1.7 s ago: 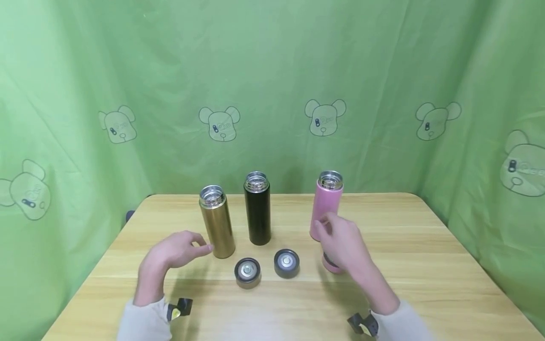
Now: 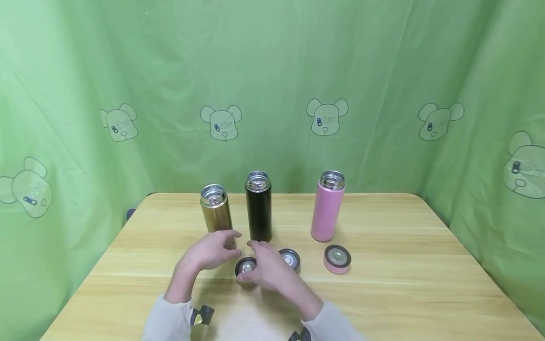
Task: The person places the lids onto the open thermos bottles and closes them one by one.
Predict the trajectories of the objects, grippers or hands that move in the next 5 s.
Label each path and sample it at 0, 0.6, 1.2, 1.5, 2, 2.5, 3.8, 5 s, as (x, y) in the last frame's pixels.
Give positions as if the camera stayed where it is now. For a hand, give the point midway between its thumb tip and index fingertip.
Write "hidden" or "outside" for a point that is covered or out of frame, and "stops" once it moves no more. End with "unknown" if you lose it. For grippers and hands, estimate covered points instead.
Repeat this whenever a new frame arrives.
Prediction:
gold thermos bottle: (218, 220) (218, 220) (218, 220) (218, 220) (218, 220) (218, 220) (219, 222) (226, 229)
gold thermos lid: (247, 271) (246, 271) (246, 271) (246, 268) (254, 258) (263, 250) (267, 249) (271, 245)
left hand: (256, 243) (250, 245) (249, 246) (248, 246) (242, 251) (227, 248) (235, 208) (246, 216)
right hand: (257, 257) (256, 271) (257, 272) (258, 268) (263, 257) (273, 250) (278, 247) (281, 244)

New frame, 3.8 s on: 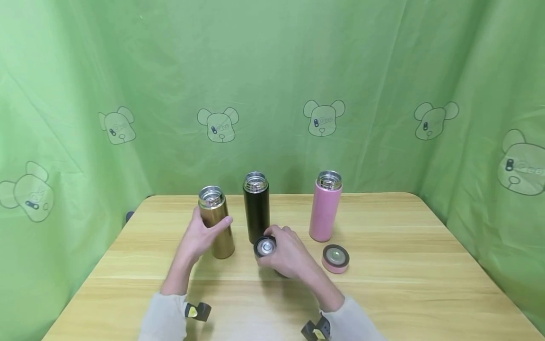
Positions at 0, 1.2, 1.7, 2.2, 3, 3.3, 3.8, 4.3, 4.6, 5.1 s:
gold thermos bottle: (217, 224) (224, 230) (240, 239) (247, 248) stops
gold thermos lid: (266, 249) (270, 246) (278, 239) (282, 235) (284, 233) (284, 225) (284, 219) (286, 220) (285, 220) (286, 214)
left hand: (233, 210) (244, 217) (262, 230) (268, 240) stops
right hand: (276, 248) (279, 245) (287, 236) (291, 232) (291, 229) (291, 222) (295, 215) (294, 215) (295, 217) (298, 210)

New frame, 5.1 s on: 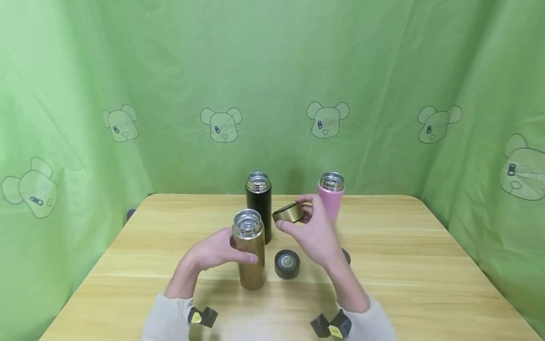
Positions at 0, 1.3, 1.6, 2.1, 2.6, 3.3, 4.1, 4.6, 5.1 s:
gold thermos lid: (289, 214) (256, 208) (251, 212) (249, 213) stops
right hand: (300, 211) (265, 204) (261, 207) (259, 208) stops

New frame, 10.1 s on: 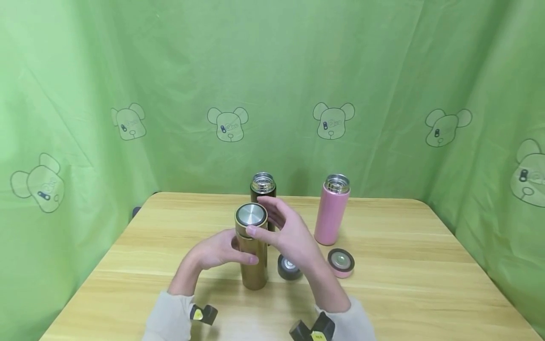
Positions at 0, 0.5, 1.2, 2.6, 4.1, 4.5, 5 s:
right hand: (267, 211) (266, 211) (264, 213) (260, 213) (260, 216) (259, 217) (256, 218)

